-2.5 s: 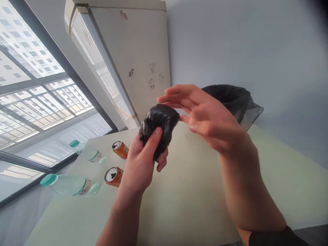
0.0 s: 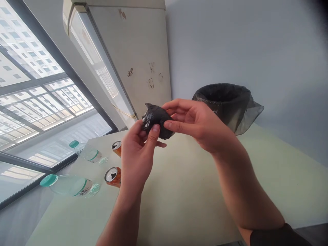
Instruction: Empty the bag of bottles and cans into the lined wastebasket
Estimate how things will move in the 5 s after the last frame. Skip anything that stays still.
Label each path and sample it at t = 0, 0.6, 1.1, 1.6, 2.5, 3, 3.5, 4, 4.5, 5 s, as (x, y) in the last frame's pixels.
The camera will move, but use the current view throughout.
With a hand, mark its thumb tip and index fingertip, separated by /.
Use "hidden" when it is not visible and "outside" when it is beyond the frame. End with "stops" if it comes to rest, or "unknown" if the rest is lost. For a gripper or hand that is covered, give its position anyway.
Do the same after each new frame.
crumpled spare black trash bag: (156, 121) (162, 124) (168, 125) (159, 130) (259, 176) (253, 182) (241, 196) stops
mauve plastic wastebasket: (221, 106) (221, 106) (221, 106) (221, 106) (221, 106) (221, 106) (221, 106) (221, 106) (192, 123) (176, 131)
translucent black bin liner: (230, 107) (230, 107) (230, 107) (230, 107) (230, 107) (230, 107) (230, 107) (230, 107) (199, 117) (180, 121)
left hand: (162, 122)/(160, 121) (164, 127)/(157, 126) (165, 129)/(160, 126) (155, 137)/(152, 134) (111, 146)/(113, 147) (104, 143)/(111, 148) (94, 135)/(102, 145) (85, 131)/(87, 121) (70, 131)/(66, 125) (98, 141)/(101, 141)
right hand: (164, 126)/(159, 112) (164, 129)/(157, 112) (166, 126)/(163, 120) (158, 148)/(142, 116) (247, 171)/(252, 164) (242, 167)/(252, 154) (240, 132)/(261, 103) (197, 122)/(199, 118) (211, 101)/(215, 100) (192, 114)/(198, 115)

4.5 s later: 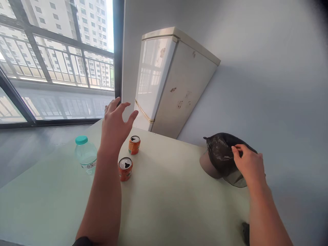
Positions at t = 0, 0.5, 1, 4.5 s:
mauve plastic wastebasket: (220, 157) (211, 158) (187, 148) (182, 147)
translucent black bin liner: (229, 156) (219, 152) (192, 144) (191, 148)
left hand: (135, 113)/(133, 106) (136, 128)/(135, 129) (126, 117)/(119, 113) unknown
right hand: (233, 147)/(234, 148) (215, 149)/(217, 152) (187, 145)/(192, 151) (106, 115)/(116, 101)

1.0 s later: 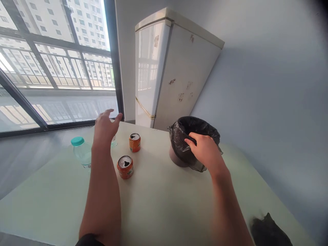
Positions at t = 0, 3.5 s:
mauve plastic wastebasket: (189, 143) (182, 142)
right hand: (188, 140)/(194, 146) (99, 114)/(108, 99)

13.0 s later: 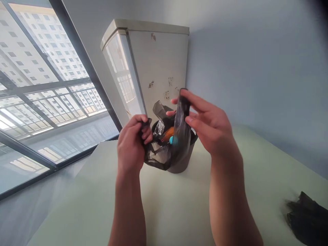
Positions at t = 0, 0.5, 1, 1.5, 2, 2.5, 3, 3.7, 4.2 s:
translucent black bin liner: (169, 140) (172, 144) (173, 147) (173, 143) (170, 141) (171, 143) (170, 141) (173, 133) (172, 138)
left hand: (144, 119)/(148, 124) (154, 120)/(153, 125) (166, 123)/(168, 124) (175, 128)/(176, 133) (162, 125)/(164, 123) (167, 127)/(165, 142) (165, 123)/(166, 127) (145, 129)/(146, 132) (165, 131)/(170, 131)
right hand: (187, 119)/(182, 94) (183, 110)/(178, 115) (165, 128)/(172, 124) (172, 126)/(166, 131) (168, 137)/(174, 129) (179, 130)/(175, 139) (169, 128)/(170, 138) (196, 124)/(201, 130) (166, 129)/(162, 129)

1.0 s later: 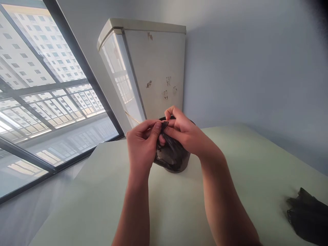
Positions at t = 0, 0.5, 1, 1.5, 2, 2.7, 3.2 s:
translucent black bin liner: (172, 147) (171, 143) (168, 141) (169, 143) (169, 141) (171, 133) (170, 138)
left hand: (164, 122)/(166, 124) (173, 128)/(174, 133) (160, 125)/(162, 123) (165, 127)/(163, 141) (163, 123)/(164, 126) (143, 129)/(144, 132) (164, 131)/(168, 131)
right hand: (163, 127)/(170, 123) (169, 126)/(164, 131) (166, 137)/(172, 128) (177, 129)/(173, 138) (167, 127)/(169, 138) (194, 123)/(199, 129) (164, 129)/(160, 129)

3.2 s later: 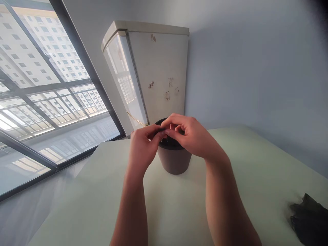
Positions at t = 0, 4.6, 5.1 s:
crumpled spare black trash bag: (310, 221) (167, 123) (161, 132)
translucent black bin liner: (172, 139) (303, 176) (303, 176)
left hand: (165, 131)/(170, 132) (121, 122)/(130, 132) (104, 127)/(114, 125)
right hand: (166, 130)/(162, 130) (223, 106)/(224, 108) (217, 107)/(217, 110)

